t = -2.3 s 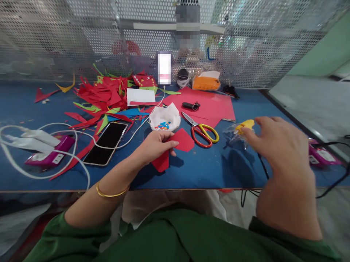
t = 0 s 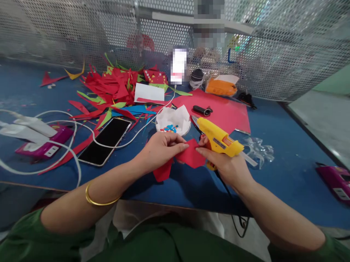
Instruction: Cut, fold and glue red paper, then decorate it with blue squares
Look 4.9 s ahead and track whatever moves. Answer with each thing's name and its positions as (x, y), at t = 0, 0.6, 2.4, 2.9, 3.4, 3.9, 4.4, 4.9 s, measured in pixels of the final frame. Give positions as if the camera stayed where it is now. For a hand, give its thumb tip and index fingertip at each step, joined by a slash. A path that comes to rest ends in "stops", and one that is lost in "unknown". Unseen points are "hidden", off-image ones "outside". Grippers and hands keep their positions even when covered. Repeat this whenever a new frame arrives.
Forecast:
red paper cutout: (180, 156) (174, 149) stops
yellow glue gun: (220, 140) (229, 155) hidden (217, 159) (217, 159) (218, 159) (220, 160) (230, 160)
left hand: (188, 146)/(187, 149) (184, 140)/(184, 145) stops
right hand: (196, 146)/(204, 143) (206, 159)/(208, 156) unknown

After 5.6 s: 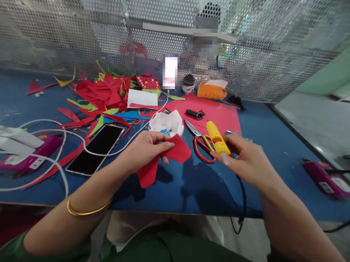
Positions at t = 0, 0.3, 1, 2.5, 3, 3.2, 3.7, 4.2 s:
red paper cutout: (168, 154) (168, 155) (170, 172) (171, 168) (170, 159) (170, 159) (166, 169) (166, 170)
yellow glue gun: (218, 141) (255, 142) (254, 156) stops
small blue paper square: hidden hidden hidden hidden (192, 147) (191, 149) (189, 153) (181, 157)
left hand: (176, 145)/(175, 150) (176, 146)/(172, 152) (179, 163)/(179, 169) (177, 157)/(183, 161) (176, 148)/(177, 147) (177, 148)/(178, 147) (178, 155)/(179, 155) (184, 156)/(180, 160)
right hand: (214, 150)/(219, 147) (250, 148)/(258, 153) (221, 131)/(219, 127) (175, 113)/(173, 117) (194, 147)/(194, 149) (187, 156)/(187, 158) (190, 152)/(190, 156) (188, 160)/(185, 169)

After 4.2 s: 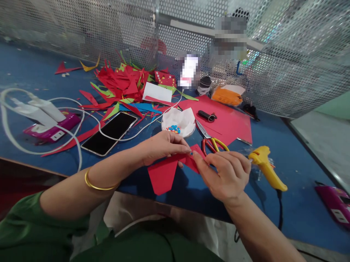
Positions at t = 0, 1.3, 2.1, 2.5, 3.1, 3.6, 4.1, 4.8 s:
red paper cutout: (174, 162) (181, 160) (179, 161) (178, 161) stops
small blue paper square: (191, 153) (201, 151) (196, 153) (194, 152) (194, 153) stops
right hand: (198, 156)/(194, 164) (203, 151)/(203, 155) (199, 152)/(201, 158) (198, 151)/(200, 157) (199, 151)/(201, 156) (195, 153)/(200, 150) (197, 154)/(200, 149) (197, 156)/(198, 148)

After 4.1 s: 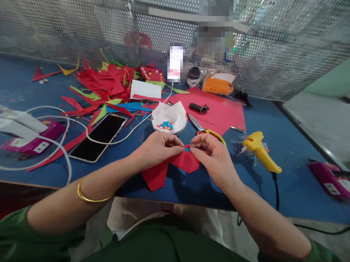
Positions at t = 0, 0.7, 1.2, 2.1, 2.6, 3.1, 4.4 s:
red paper cutout: (171, 160) (171, 161) (169, 158) (174, 154) (174, 152) (172, 153) (166, 143)
yellow glue gun: (259, 148) (259, 148) (259, 148) (259, 148) (255, 145) (307, 157) (208, 156)
small blue paper square: (187, 149) (188, 150) (184, 147) (186, 139) (185, 137) (184, 136) (177, 125)
left hand: (186, 149)/(185, 151) (187, 150)/(185, 152) (186, 145)/(183, 148) (185, 151)/(177, 151) (186, 151)/(178, 151) (184, 150)/(180, 148) (177, 136)/(174, 140)
right hand: (190, 148)/(193, 143) (190, 150)/(191, 142) (190, 151)/(189, 143) (220, 135)/(222, 124) (250, 151)/(255, 155) (270, 155)/(264, 148) (197, 159)/(202, 159)

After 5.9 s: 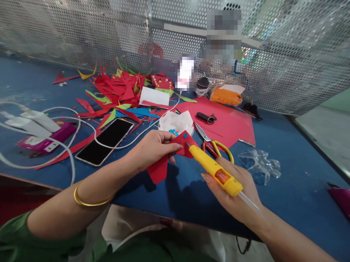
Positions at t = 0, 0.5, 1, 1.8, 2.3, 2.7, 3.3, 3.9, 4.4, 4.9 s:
red paper cutout: (173, 154) (173, 154) (173, 153) (173, 153) (172, 153) (175, 156) (178, 158) (178, 164) (178, 171) (180, 178)
yellow glue gun: (215, 170) (215, 171) (217, 171) (223, 171) (222, 177) (254, 163) (280, 161) (273, 160) (269, 166) (269, 166)
small blue paper square: (185, 135) (186, 136) (185, 135) (185, 135) (185, 136) (187, 139) (192, 143) (194, 150) (194, 158) (197, 165)
left hand: (184, 147)/(181, 150) (184, 147)/(181, 151) (184, 146)/(182, 149) (184, 147)/(179, 150) (182, 146)/(180, 150) (184, 150)/(180, 154) (188, 154)/(181, 156) (189, 160)/(185, 163) (189, 166)/(188, 170) (187, 173)/(186, 176)
right hand: (204, 172)/(216, 181) (204, 173)/(216, 181) (205, 173)/(216, 182) (209, 172)/(216, 178) (208, 176)/(217, 184) (227, 162)/(223, 160) (264, 166)/(270, 165) (256, 165)/(270, 161) unknown

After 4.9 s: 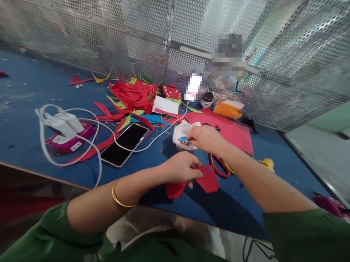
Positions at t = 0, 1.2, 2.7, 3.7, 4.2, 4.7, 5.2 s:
red paper cutout: (196, 180) (195, 181) (194, 171) (196, 160) (195, 162) (195, 166) (195, 168)
small blue paper square: (211, 170) (210, 170) (207, 159) (205, 147) (206, 145) (209, 148) (210, 151)
left hand: (202, 176)/(201, 179) (203, 176)/(201, 179) (198, 167)/(201, 169) (202, 155)/(199, 148) (200, 157)/(201, 156) (206, 159)/(204, 159) (207, 160)/(204, 162)
right hand: (192, 139)/(189, 142) (184, 136)/(181, 139) (198, 130)/(196, 129) (212, 156)/(211, 158) (218, 154)/(216, 155) (211, 157)/(209, 160) (210, 159)/(209, 162)

